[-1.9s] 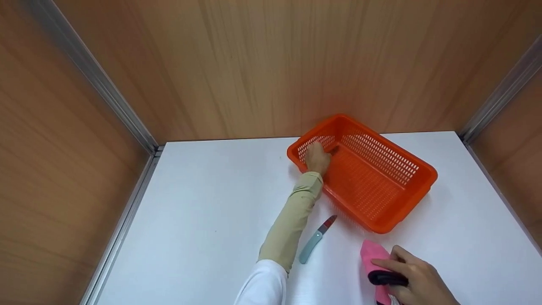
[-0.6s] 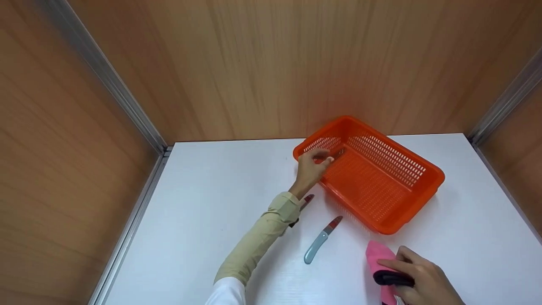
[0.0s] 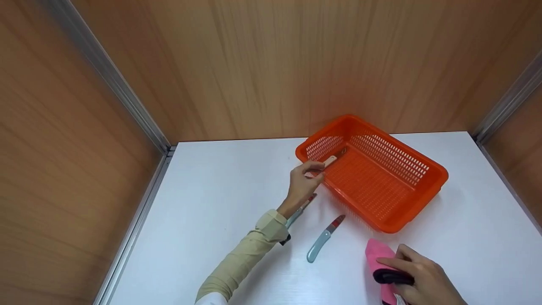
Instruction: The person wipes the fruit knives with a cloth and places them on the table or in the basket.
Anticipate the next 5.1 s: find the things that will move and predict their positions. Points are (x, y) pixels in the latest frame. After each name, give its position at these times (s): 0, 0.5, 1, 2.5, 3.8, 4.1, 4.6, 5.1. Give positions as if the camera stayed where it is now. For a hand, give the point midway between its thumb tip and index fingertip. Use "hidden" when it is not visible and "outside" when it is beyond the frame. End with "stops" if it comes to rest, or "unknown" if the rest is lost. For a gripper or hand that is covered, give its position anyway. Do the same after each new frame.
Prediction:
light blue fruit knife: (299, 213) (299, 213) (299, 213) (296, 214) (297, 215) (299, 219) (307, 229) (313, 236)
pink cloth with black trim: (384, 267) (383, 269) (382, 269) (380, 269) (381, 269) (381, 267) (377, 255) (372, 244)
left hand: (321, 169) (306, 184) (292, 200) (283, 221) (279, 217) (281, 221) (289, 231) (295, 239)
right hand: (377, 274) (377, 275) (374, 275) (376, 275) (377, 271) (380, 266) (379, 249) (375, 239)

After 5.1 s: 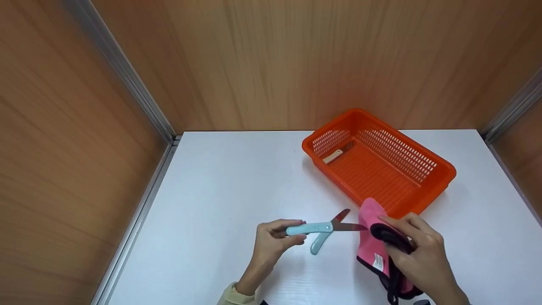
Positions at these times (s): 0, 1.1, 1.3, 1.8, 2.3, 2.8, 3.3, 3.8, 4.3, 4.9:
pink cloth with black trim: (379, 238) (364, 230) (365, 233) (374, 239) (385, 237) (376, 230) (362, 231) (360, 236) (366, 238) (371, 240)
left hand: (301, 230) (307, 238) (306, 238) (299, 236) (296, 232) (301, 235) (306, 238) (302, 240) (296, 239) (290, 236)
right hand: (381, 233) (347, 248) (351, 249) (365, 247) (381, 241) (372, 236) (350, 246) (347, 251) (353, 251) (362, 249)

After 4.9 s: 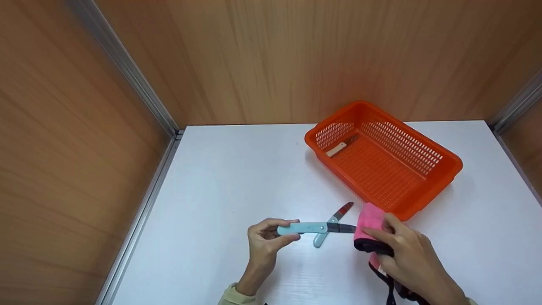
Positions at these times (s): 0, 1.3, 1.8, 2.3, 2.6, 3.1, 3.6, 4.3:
pink cloth with black trim: (373, 234) (361, 228) (355, 227) (360, 230) (363, 231) (369, 232) (380, 231) (364, 223)
right hand: (364, 242) (355, 234) (343, 241) (350, 242) (353, 244) (362, 238) (376, 235) (357, 228)

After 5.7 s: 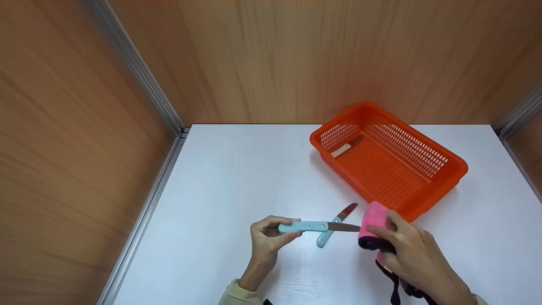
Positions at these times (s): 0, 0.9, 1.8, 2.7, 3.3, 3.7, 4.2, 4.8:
pink cloth with black trim: (376, 232) (380, 235) (379, 235) (370, 222) (360, 223) (363, 225) (370, 228) (380, 230)
left hand: (293, 229) (292, 223) (299, 227) (303, 231) (304, 234) (302, 234) (298, 233) (294, 228)
right hand: (368, 241) (375, 242) (374, 242) (366, 228) (343, 241) (349, 240) (361, 240) (375, 237)

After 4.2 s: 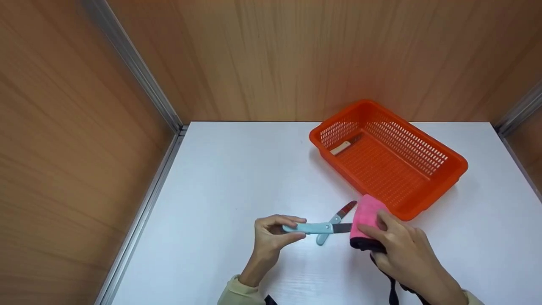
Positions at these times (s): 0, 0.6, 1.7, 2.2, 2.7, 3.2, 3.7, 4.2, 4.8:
pink cloth with black trim: (370, 226) (380, 229) (362, 228) (367, 231) (374, 232) (381, 231) (380, 222) (359, 224) (361, 227)
right hand: (361, 238) (375, 235) (347, 244) (356, 244) (363, 244) (376, 240) (377, 231) (349, 237) (349, 241)

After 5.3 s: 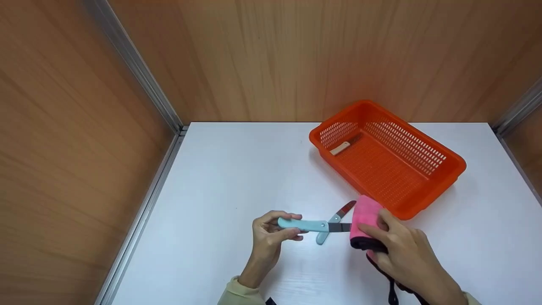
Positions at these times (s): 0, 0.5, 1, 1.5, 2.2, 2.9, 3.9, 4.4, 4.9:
light blue fruit knife: (321, 226) (318, 223) (322, 224) (327, 224) (323, 223) (319, 204) (344, 151) (355, 145) (359, 146)
pink cloth with black trim: (369, 226) (378, 229) (373, 220) (356, 221) (363, 225) (382, 231) (383, 235) stops
left hand: (293, 224) (289, 220) (293, 221) (299, 222) (296, 221) (293, 206) (332, 163) (351, 151) (359, 148)
right hand: (359, 240) (374, 236) (368, 228) (346, 233) (355, 235) (378, 237) (380, 241) stops

